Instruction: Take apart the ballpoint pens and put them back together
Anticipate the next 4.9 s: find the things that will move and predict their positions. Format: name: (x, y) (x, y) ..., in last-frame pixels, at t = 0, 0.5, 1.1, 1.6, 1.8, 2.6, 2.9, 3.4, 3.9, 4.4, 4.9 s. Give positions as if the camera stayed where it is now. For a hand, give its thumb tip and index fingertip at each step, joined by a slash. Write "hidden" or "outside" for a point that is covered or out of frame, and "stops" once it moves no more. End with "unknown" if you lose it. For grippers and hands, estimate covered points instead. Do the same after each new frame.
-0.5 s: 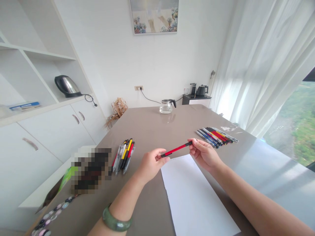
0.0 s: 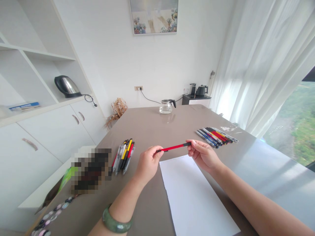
red ballpoint pen barrel: (173, 147) (174, 150) (174, 152) (173, 150) (174, 150) (174, 152) (173, 151) (172, 151) (170, 151) (169, 147) (187, 134)
left hand: (162, 152)/(164, 151) (167, 155)/(164, 156) (164, 154)/(161, 163) (166, 156)/(165, 157) (165, 154)/(164, 161) (166, 155)/(166, 161) (166, 155)/(165, 158) (166, 154)/(166, 155) (160, 147)/(161, 156) (157, 143)/(165, 150) (155, 145)/(155, 143)
right hand: (193, 142)/(187, 142) (192, 143)/(187, 143) (192, 144)/(187, 144) (192, 144)/(187, 143) (192, 143)/(187, 143) (192, 144)/(186, 144) (191, 144)/(185, 144) (191, 144)/(184, 143) (189, 142)/(183, 143) (187, 141)/(182, 141) (203, 131)/(200, 129)

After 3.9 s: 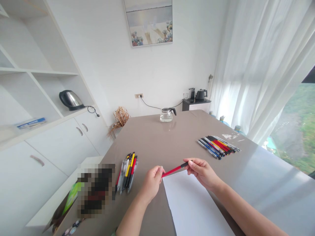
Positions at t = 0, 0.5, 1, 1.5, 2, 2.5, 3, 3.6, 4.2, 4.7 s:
red ballpoint pen barrel: (172, 171) (171, 166) (188, 150) (188, 150) (184, 155) (172, 162) (171, 163) (171, 163) (172, 164) (172, 166)
left hand: (162, 167)/(164, 176) (160, 163)/(167, 169) (158, 161)/(157, 158) (160, 161)/(156, 162) (165, 162)/(164, 159) (164, 164)/(164, 165) (164, 165)/(163, 164) (166, 166)/(164, 166) (165, 165)/(166, 171) (166, 169)/(167, 174)
right hand: (190, 162)/(184, 161) (188, 159)/(183, 158) (204, 148)/(200, 145) (204, 147)/(200, 145) (200, 151)/(196, 149) (191, 155)/(188, 155) (191, 156)/(189, 156) (191, 156)/(189, 157) (193, 155)/(190, 156) (194, 154)/(193, 153)

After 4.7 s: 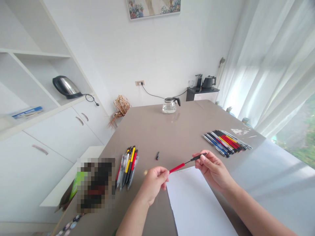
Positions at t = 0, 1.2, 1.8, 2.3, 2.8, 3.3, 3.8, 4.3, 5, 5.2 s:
red ballpoint pen barrel: (176, 168) (180, 176) (178, 175) (153, 159) (152, 159) (153, 160) (157, 161) (171, 168) hidden hidden
black pen grip and tip: (196, 158) (190, 164) (199, 156) (189, 162) (169, 154) (167, 154) (168, 158) stops
thin pen ink refill: (188, 161) hidden (186, 167) (155, 148) (153, 148) (155, 149) (160, 152) (174, 161) (172, 160) (165, 156)
small metal pen spring: hidden hidden hidden hidden hidden hidden hidden (176, 154) (176, 154) (181, 150)
left hand: (169, 171)/(169, 175) (179, 179)/(184, 176) (178, 177)/(183, 175) (154, 161)/(157, 155) (151, 162)/(154, 156) (153, 162)/(156, 156) (157, 164)/(161, 159) (171, 169)/(175, 169) (168, 167)/(171, 170) (163, 164)/(166, 167)
right hand: (203, 157)/(202, 155) (194, 164)/(191, 161) (204, 155)/(201, 152) (189, 159)/(186, 157) (168, 156)/(168, 152) (165, 156)/(167, 153) (170, 150)/(169, 152) (177, 155)/(176, 159) (179, 152)/(180, 157) (182, 149)/(182, 155)

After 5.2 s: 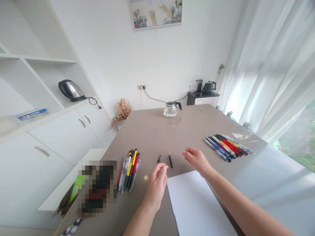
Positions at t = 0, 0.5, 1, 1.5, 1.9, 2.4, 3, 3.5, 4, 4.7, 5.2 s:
thin pen ink refill: (168, 159) (163, 158) (163, 158) (165, 159) (166, 158) (166, 158) (170, 162) (179, 157) (190, 160) (187, 156) (187, 157)
small metal pen spring: (183, 153) (180, 160) stops
left hand: (166, 167)/(169, 170) (162, 166)/(166, 168) (163, 166)/(167, 169) (164, 166)/(168, 170) (165, 167)/(169, 169) (165, 166)/(168, 169) (168, 169)/(172, 172) (171, 170)/(174, 174) (168, 170)/(171, 165) (168, 168)/(171, 165) (172, 171)/(175, 174)
right hand: (184, 153)/(184, 158) (181, 160)/(184, 164) (181, 160)/(184, 164) (181, 160)/(184, 164) (181, 160)/(184, 164) (181, 160)/(184, 165) (173, 164)/(173, 170) (183, 152)/(182, 158) (190, 155)/(193, 161) (188, 156)/(191, 160) (184, 153)/(183, 159)

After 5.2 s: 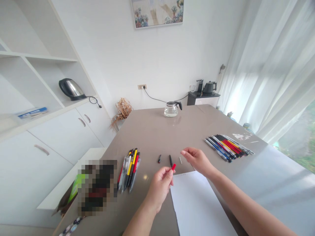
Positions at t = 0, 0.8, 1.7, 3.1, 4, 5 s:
red ballpoint pen barrel: (173, 168) (178, 158) (171, 163) (174, 166) (175, 168) (172, 166)
small white pen clicker piece: hidden hidden (193, 151) hidden hidden (196, 157)
white pen plunger: hidden hidden hidden hidden (180, 163) (201, 152)
left hand: (172, 171)/(176, 173) (161, 165)/(169, 162) (165, 167)/(167, 167) (168, 169)/(171, 169) stops
right hand: (184, 152)/(184, 158) (184, 157)/(184, 159) (195, 149)/(192, 148) (182, 159)/(179, 162) (181, 161)/(183, 167) (205, 153)/(203, 154)

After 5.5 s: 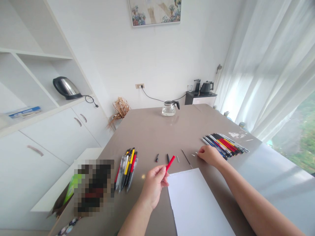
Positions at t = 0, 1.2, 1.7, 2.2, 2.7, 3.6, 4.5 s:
red ballpoint pen barrel: (170, 164) (181, 149) (206, 147) (205, 153) stops
left hand: (165, 168)/(170, 167) (175, 176)/(178, 174) (193, 232)/(192, 193) (191, 235)/(194, 197) unknown
right hand: (200, 154)/(201, 156) (182, 151)/(181, 155) (207, 148)/(210, 153) (206, 153)/(209, 156) (205, 154)/(208, 156) (189, 187)/(189, 194) (216, 148)/(216, 153)

